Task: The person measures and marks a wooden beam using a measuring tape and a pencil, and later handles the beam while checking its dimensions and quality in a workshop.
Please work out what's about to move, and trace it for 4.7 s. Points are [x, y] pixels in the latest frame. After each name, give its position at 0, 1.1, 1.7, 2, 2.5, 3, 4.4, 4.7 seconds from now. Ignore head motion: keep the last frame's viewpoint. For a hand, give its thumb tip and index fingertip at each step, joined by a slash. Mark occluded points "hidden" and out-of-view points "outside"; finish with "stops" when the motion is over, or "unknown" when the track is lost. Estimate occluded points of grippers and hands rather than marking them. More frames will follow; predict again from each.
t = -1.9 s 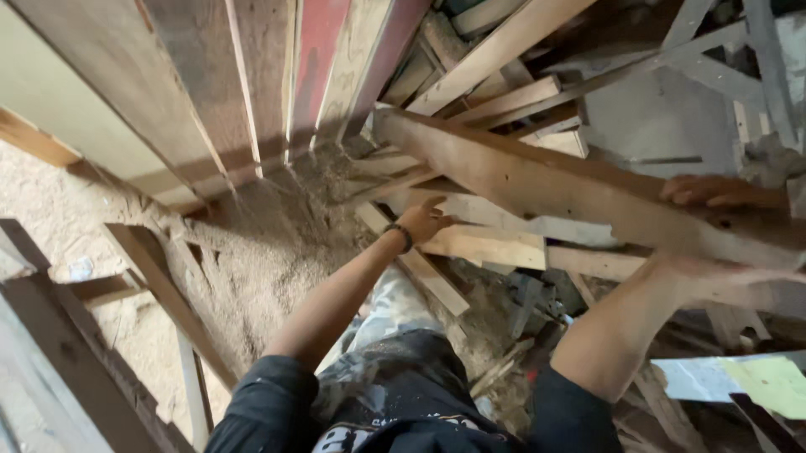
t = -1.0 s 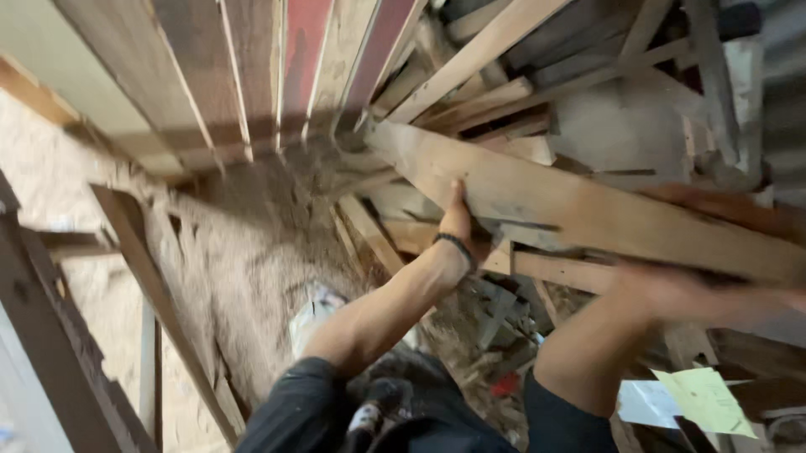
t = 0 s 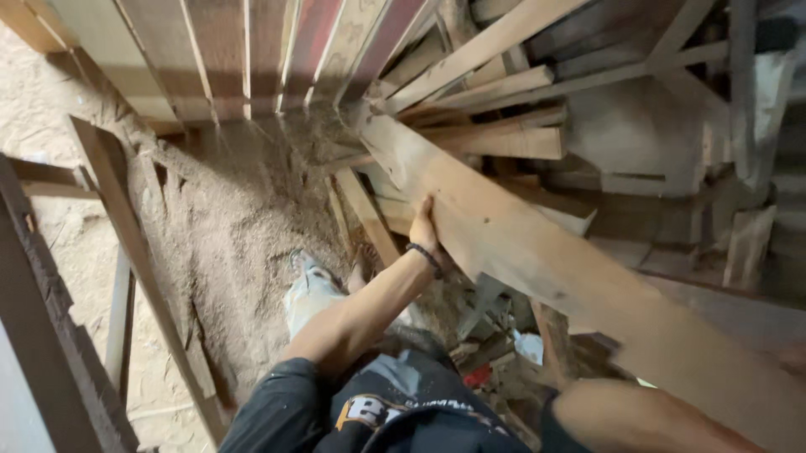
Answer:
long notched wooden beam with tapered end: [497, 233] outside outside outside outside outside outside outside
left hand: [432, 196]/[446, 217] [302, 389]/[322, 373] outside outside outside outside outside outside
right hand: outside/[770, 387] outside outside outside outside outside outside outside

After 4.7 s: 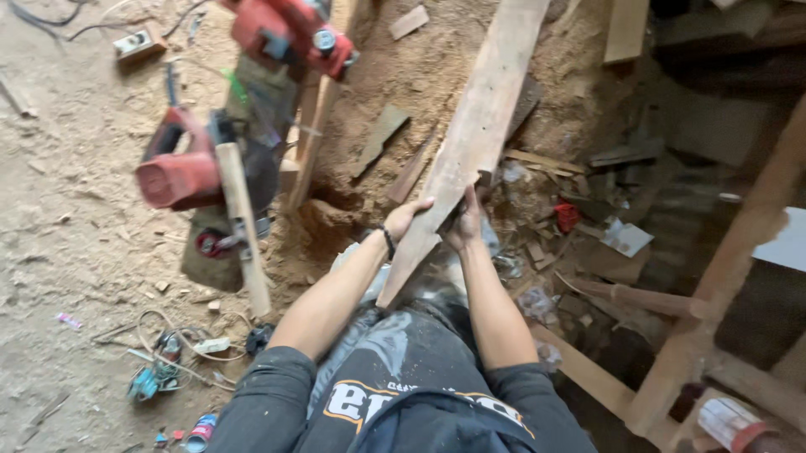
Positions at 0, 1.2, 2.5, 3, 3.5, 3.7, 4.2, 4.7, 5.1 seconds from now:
long notched wooden beam with tapered end: [491, 94] [458, 167] [389, 283] [392, 289] [376, 307] [379, 304] [378, 312] [380, 306] [382, 324]
left hand: [447, 204]/[442, 209] [418, 306]/[410, 300] [365, 392]/[372, 399] [371, 370]/[366, 359] [358, 366]/[349, 359] [360, 371]/[362, 370] [356, 363]/[360, 368] [356, 366]/[360, 373] [363, 390]/[367, 391]
right hand: [471, 184]/[445, 182] [425, 254]/[430, 256] [357, 389]/[395, 361] [353, 429]/[392, 402] [340, 443]/[371, 414] [343, 439]/[369, 414] [360, 439]/[363, 424] [373, 444]/[346, 425] [350, 449]/[380, 421]

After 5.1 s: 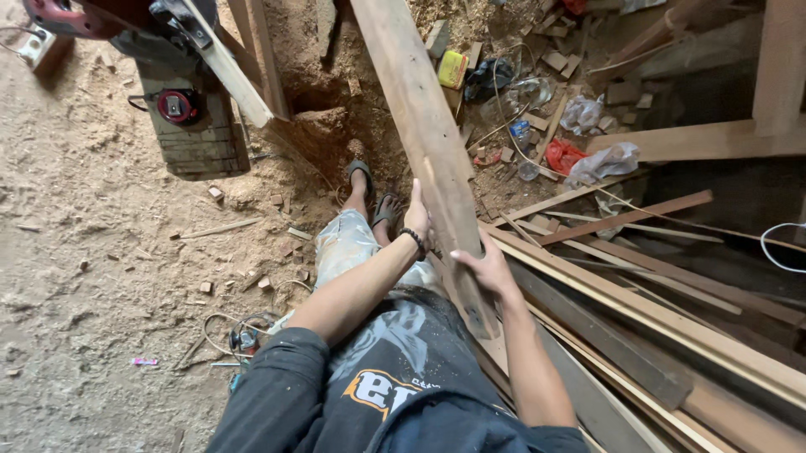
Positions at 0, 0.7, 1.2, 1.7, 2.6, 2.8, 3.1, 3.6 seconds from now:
long notched wooden beam with tapered end: [413, 101] [393, 95] [385, 77] [380, 74] [353, 52] [343, 39] [339, 34] [352, 24]
left hand: [429, 182]/[437, 205] [416, 187]/[427, 201] [408, 192]/[440, 196] [404, 187]/[437, 189] [399, 145]/[400, 157] [413, 151]/[404, 161] [401, 167]/[396, 172] [335, 109]/[349, 130]
right hand: [448, 260]/[467, 228] [440, 276]/[453, 238] [450, 262]/[460, 232] [430, 183]/[438, 165] [408, 202]/[421, 162] [404, 205]/[423, 159] [399, 183]/[422, 146] [437, 208]/[444, 208]

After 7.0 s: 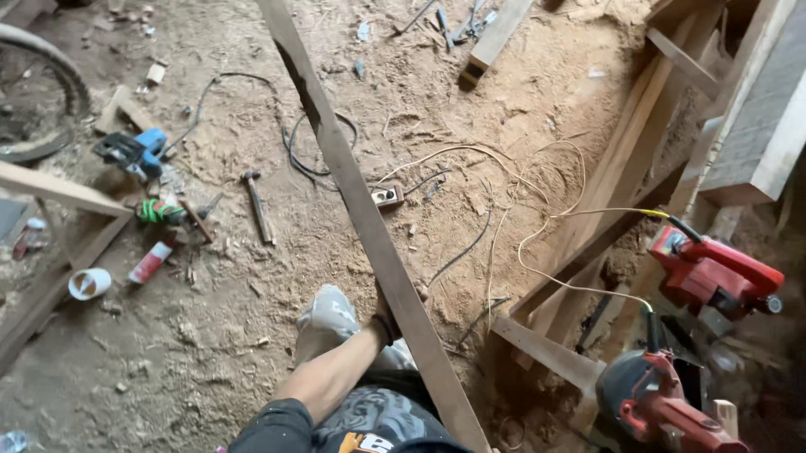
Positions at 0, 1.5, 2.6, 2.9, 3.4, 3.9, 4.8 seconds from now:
long notched wooden beam with tapered end: [368, 220] [572, 227] [739, 109] [737, 88] [757, 55] [794, 2] outside
red electric planer: [715, 274] [715, 274] [722, 267] [738, 259] [785, 204] [785, 204] hidden
left hand: [377, 275]/[422, 287] [544, 257]/[592, 249] [661, 80]/[699, 72] [654, 63]/[698, 51] [674, 13]/outside outside/[686, 5] outside
right hand: [656, 354]/[720, 440] [584, 274]/[616, 282] [715, 270]/[729, 304] [731, 268]/[777, 300] [717, 83]/[703, 89] outside/[796, 12] outside

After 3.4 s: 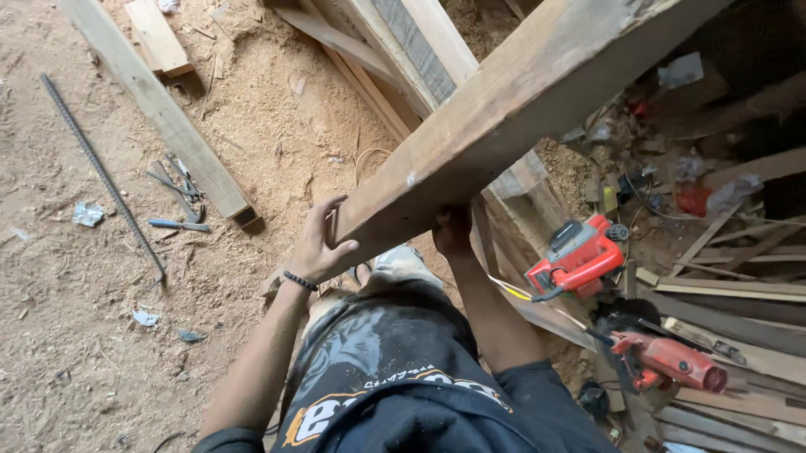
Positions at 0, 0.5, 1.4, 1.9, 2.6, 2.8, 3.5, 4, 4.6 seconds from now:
long notched wooden beam with tapered end: [435, 176] [402, 121] outside outside outside outside outside outside outside
thick pale wooden plank with gray edge: [435, 57] [435, 57] [435, 57] [435, 57] outside outside outside [343, 5] outside
left hand: [363, 252]/[345, 201] [345, 191]/[336, 169] outside outside outside outside outside outside outside
right hand: [437, 208]/[434, 212] [402, 169]/[417, 138] outside outside outside outside outside outside outside

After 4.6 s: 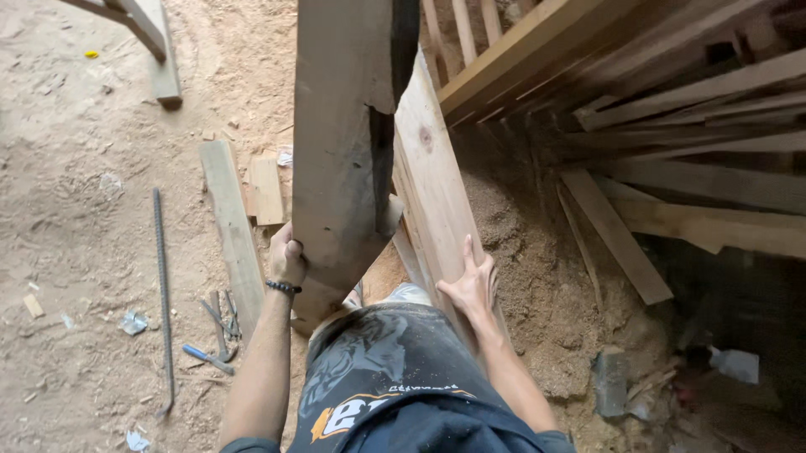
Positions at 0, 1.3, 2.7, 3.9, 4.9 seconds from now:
long notched wooden beam with tapered end: [343, 189] [445, 292] [469, 337] [503, 365] [469, 286]
thick pale wooden plank with gray edge: [447, 226] [480, 340] stops
left hand: [305, 243]/[316, 235] [376, 303]/[390, 277] [538, 418]/[509, 386] [458, 372]/[526, 376] [437, 320]/[497, 325]
right hand: [440, 293]/[472, 243] [526, 298]/[544, 247] outside outside outside

